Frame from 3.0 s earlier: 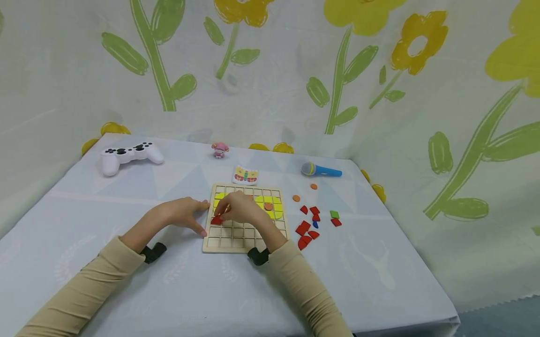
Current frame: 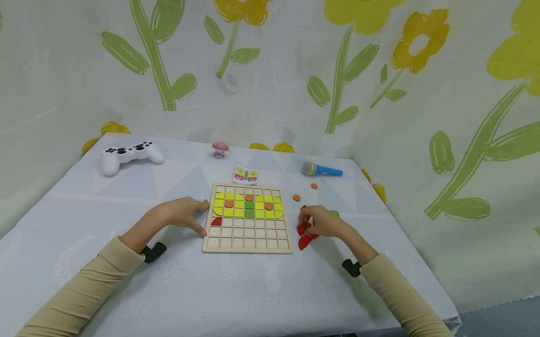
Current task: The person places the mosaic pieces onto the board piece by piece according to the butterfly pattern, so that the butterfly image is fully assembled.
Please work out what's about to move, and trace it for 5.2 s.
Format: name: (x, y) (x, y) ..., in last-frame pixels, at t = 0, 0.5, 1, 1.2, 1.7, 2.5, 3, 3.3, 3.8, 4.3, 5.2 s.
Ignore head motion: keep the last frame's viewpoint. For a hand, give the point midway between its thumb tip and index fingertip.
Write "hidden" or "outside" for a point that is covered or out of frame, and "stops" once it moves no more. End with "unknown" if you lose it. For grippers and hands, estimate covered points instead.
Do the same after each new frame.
red square tile: (301, 229) (293, 223) (264, 221) (252, 221) (230, 221) stops
right hand: (300, 231) (291, 223) (262, 218) (251, 218) (229, 218) (226, 220) (227, 222) (227, 222) (238, 223) (269, 225) (303, 227)

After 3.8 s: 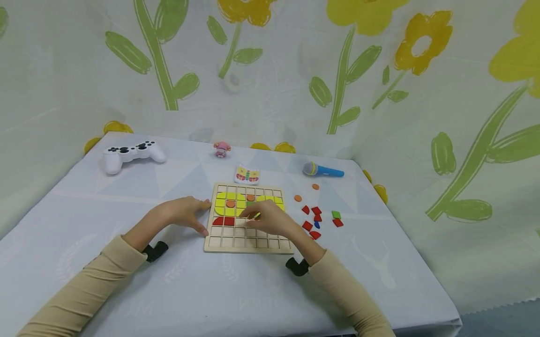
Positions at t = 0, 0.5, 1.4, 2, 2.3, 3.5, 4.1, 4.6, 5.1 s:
red square tile: (307, 226) (307, 226) (307, 226) (305, 225) (294, 216) (240, 221) stops
right hand: (240, 223) (271, 225) (304, 228) (303, 225) (291, 214) (239, 220) (240, 221) (259, 224) (299, 222)

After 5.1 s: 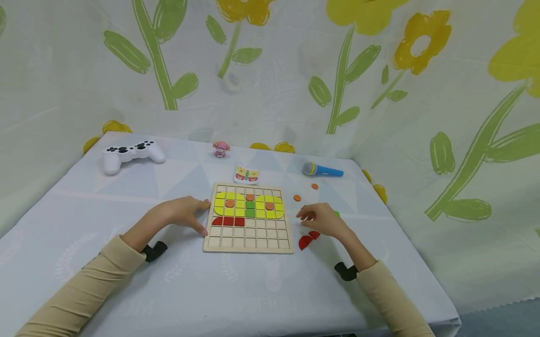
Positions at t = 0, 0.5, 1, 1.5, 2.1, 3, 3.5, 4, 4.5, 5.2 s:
green square tile: (337, 213) (337, 213) (335, 214) (336, 214) (325, 209) (270, 217) (251, 221) stops
right hand: (298, 222) (331, 218) (334, 214) (334, 215) (326, 207) (269, 213) (250, 219) (250, 221) (250, 223) (271, 219)

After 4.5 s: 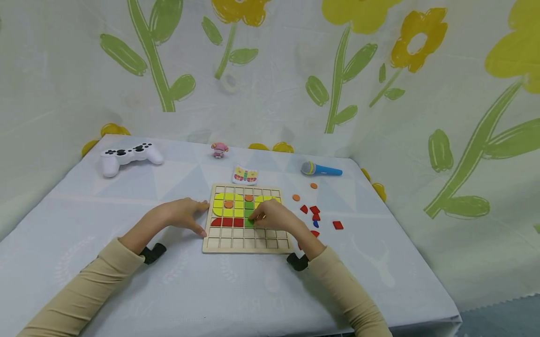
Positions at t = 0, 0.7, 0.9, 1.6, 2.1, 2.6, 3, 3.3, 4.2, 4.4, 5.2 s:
red square tile: (314, 210) (314, 210) (314, 210) (314, 210) (315, 210) (317, 210) (318, 209) (316, 206) (275, 217) (266, 220) (260, 222)
right hand: (249, 224) (270, 219) (277, 218) (305, 209) (313, 209) (316, 211) (318, 208) (316, 205) (274, 215) (265, 218) (260, 222)

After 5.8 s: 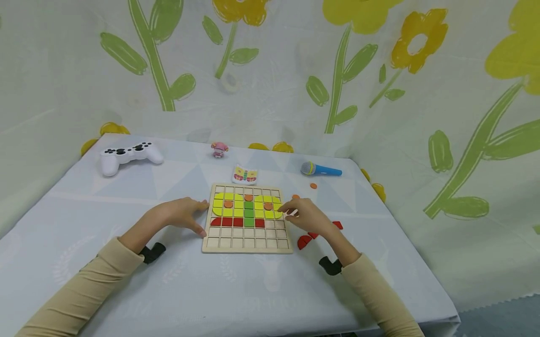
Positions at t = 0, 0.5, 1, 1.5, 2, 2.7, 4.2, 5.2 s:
red square tile: (338, 225) (338, 225) (337, 225) (337, 224) (332, 224) (296, 220) (270, 223) (270, 223)
right hand: (280, 217) (307, 213) (318, 219) (334, 226) (329, 224) (295, 218) (273, 223) (302, 240)

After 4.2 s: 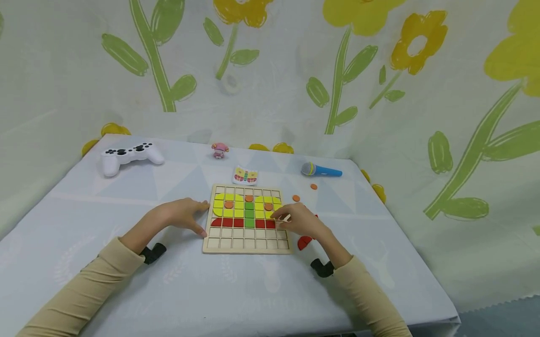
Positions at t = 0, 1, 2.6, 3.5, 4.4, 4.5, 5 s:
red quarter-circle tile: (305, 240) (304, 238) (281, 225) stops
red quarter-circle tile: (301, 244) (301, 244) (301, 244) (301, 244) (297, 246) (298, 246) (288, 237)
right hand: (274, 223) (303, 241) (279, 224) (292, 238) (297, 248) (297, 248) (288, 239)

